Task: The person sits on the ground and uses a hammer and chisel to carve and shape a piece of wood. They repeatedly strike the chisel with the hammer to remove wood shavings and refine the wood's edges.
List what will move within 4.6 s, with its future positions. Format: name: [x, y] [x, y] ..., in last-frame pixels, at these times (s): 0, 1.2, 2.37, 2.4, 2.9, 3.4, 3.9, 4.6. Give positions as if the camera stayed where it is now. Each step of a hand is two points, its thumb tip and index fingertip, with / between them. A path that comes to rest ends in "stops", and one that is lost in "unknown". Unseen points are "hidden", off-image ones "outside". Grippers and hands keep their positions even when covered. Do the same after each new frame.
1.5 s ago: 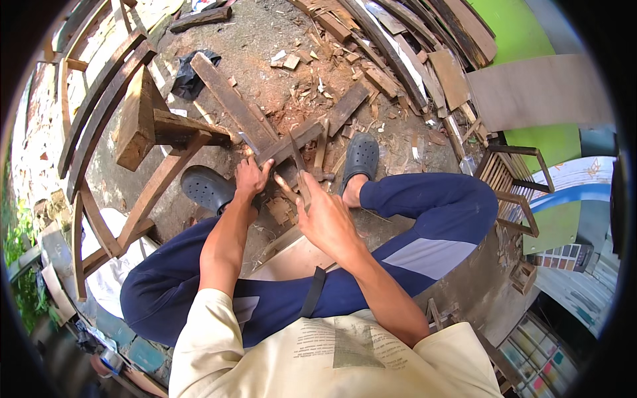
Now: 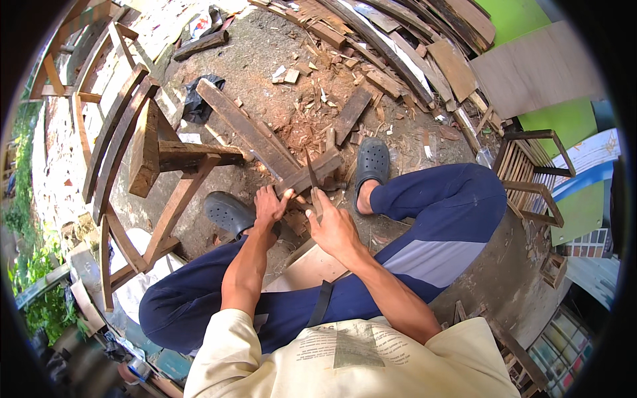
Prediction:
hand saw with wooden handle: [314, 183] [297, 171] [335, 193] [335, 187] [328, 180] [323, 177] [306, 158] [325, 165]
long dark wooden slat: [304, 176] [291, 153] [289, 157] [287, 157] [291, 154] [291, 156] [295, 154] [300, 160]
left hand: [292, 191]/[271, 187] [286, 165]/[258, 164] [285, 169]/[258, 167] [285, 170]/[258, 167] [293, 163]/[264, 160] [299, 161]/[259, 160] [300, 162]/[259, 155] [308, 174]/[271, 160]
right hand: [310, 214]/[320, 189] [291, 186]/[300, 161] [343, 242]/[349, 206] [345, 236]/[352, 201] [345, 215]/[349, 188] [344, 217]/[348, 184] [314, 181]/[322, 159] [334, 192]/[341, 168]

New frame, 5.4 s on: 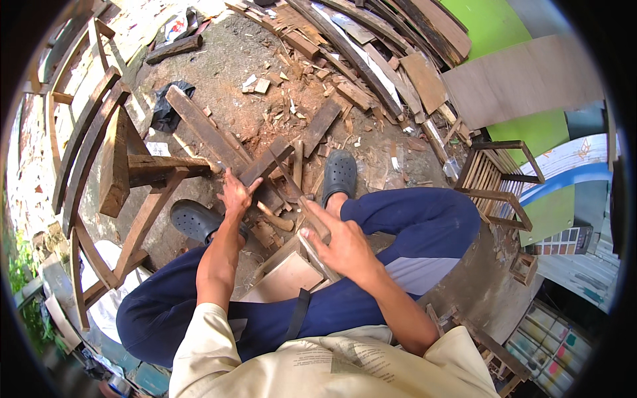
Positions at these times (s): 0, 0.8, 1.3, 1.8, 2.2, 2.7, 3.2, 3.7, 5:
hand saw with wooden handle: [297, 191] [272, 166] [268, 166] [266, 159] [263, 155] [266, 159] [267, 160] [370, 228] [329, 131]
long dark wooden slat: [261, 166] [258, 164] [260, 164] [262, 163] [261, 163] [261, 165] [257, 166] [241, 178] [227, 187]
left hand: [262, 180]/[229, 169] [257, 173]/[218, 165] [259, 174]/[220, 166] [260, 173]/[223, 166] [261, 172]/[225, 166] [260, 173]/[225, 169] [256, 173]/[221, 167] [282, 156]/[257, 138] [222, 207]/[213, 209]
right hand: [302, 229]/[308, 197] [268, 180]/[276, 158] [264, 177]/[275, 151] [267, 174]/[277, 153] [264, 170]/[275, 150] [267, 174]/[274, 153] [261, 175]/[270, 156] [365, 259]/[378, 226] [301, 180]/[298, 174]

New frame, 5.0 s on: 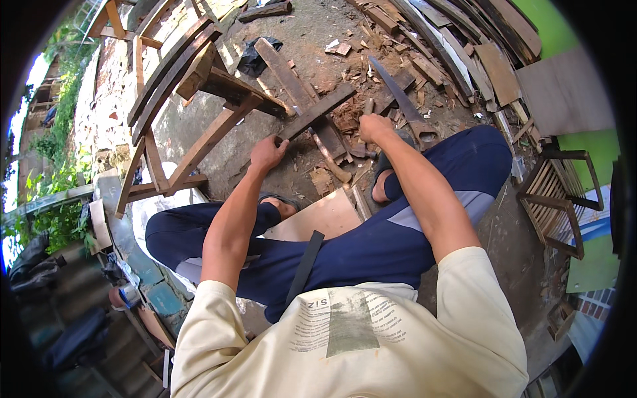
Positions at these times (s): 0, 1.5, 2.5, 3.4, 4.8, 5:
long dark wooden slat: [297, 126] [293, 130] [296, 150] [286, 153] [306, 140] [307, 138]
chisel with wooden handle: [326, 157] [309, 154] [376, 115] [353, 115] stops
left hand: [287, 142]/[279, 144] [283, 150]/[282, 135] [287, 161]/[287, 150] [316, 174]/[310, 145] [330, 163]/[309, 143] [330, 163]/[309, 143]
right hand: [366, 134]/[366, 130] [315, 192]/[311, 176] [375, 129]/[379, 107] [355, 121]/[353, 105] [358, 125]/[355, 109] [357, 125]/[354, 110]

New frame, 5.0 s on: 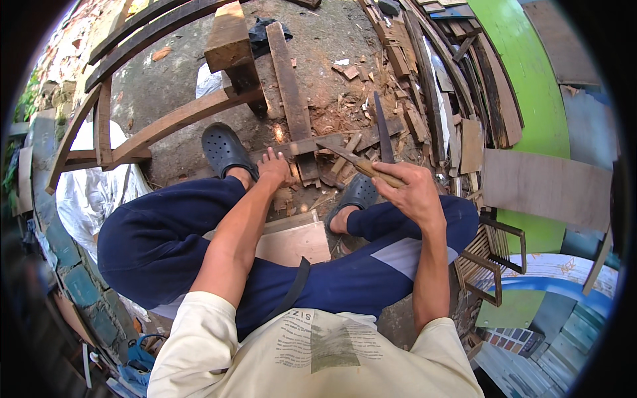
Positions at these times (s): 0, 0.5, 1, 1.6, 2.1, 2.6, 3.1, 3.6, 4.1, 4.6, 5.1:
long dark wooden slat: [284, 150] [284, 151] [284, 150] [284, 150] [285, 150] [285, 149] [286, 149] [202, 173] stops
chisel with wooden handle: [363, 165] [361, 165] [359, 164] [357, 163] [354, 163] [356, 166] [355, 163] [334, 126] [334, 127] [328, 128] [340, 118]
claw hammer with wooden handle: [339, 164] [339, 164] [339, 164] [339, 164] [339, 164] [339, 164] [339, 164] [339, 164] [339, 164] [343, 164] [404, 156]
right hand: [376, 180]/[378, 164] [376, 181]/[376, 166] [374, 181]/[375, 163] [373, 180]/[374, 163] [369, 181]/[370, 163] [372, 184]/[373, 167] [365, 180]/[366, 164] [339, 128]/[357, 119] [353, 160]/[351, 154] [338, 174]/[341, 168] [400, 168]/[407, 155]

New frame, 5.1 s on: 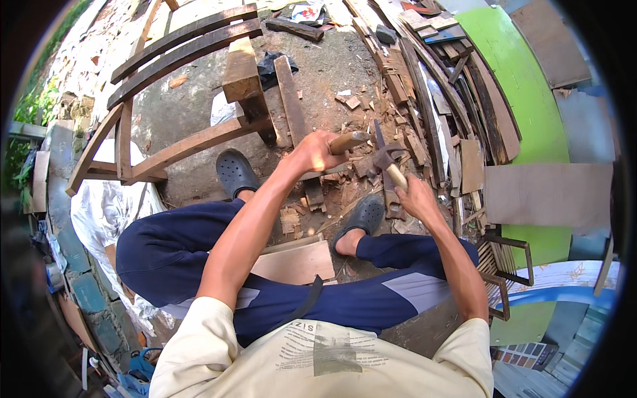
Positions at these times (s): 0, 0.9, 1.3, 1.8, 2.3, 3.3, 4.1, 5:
chisel with wooden handle: [340, 144] [344, 149] [344, 152] stops
claw hammer with wooden handle: [394, 173] [409, 170] [446, 179] [416, 186] [396, 179] [440, 169] [423, 173] [476, 173]
left hand: [343, 156]/[341, 151] [345, 162]/[340, 155] [342, 167]/[340, 158] stops
right hand: [398, 189]/[405, 177] [393, 187]/[413, 158] [416, 191]/[442, 167] [393, 197]/[411, 172] [390, 191]/[403, 169] [415, 197]/[428, 181] [409, 204]/[422, 190] [425, 195]/[434, 185]

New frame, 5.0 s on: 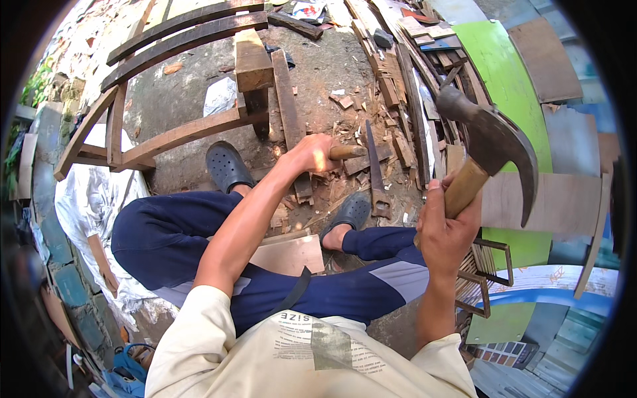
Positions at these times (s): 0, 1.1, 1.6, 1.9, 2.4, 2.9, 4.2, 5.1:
claw hammer with wooden handle: [472, 174] [407, 172] [463, 171] [394, 172] [450, 171] [449, 183] [385, 176] [377, 174]
left hand: [336, 164]/[336, 155] [336, 164]/[335, 156] [334, 164]/[334, 156] [336, 165]/[335, 157] [333, 164]/[333, 155] [331, 165]/[330, 155] [326, 161]/[326, 153] [321, 165]/[322, 156]
right hand: [421, 192]/[429, 184] [396, 199]/[406, 192] [422, 188]/[431, 186] [387, 193]/[398, 188] [413, 187]/[421, 183] [404, 191]/[411, 187] [389, 178]/[402, 165] [372, 184]/[377, 180]

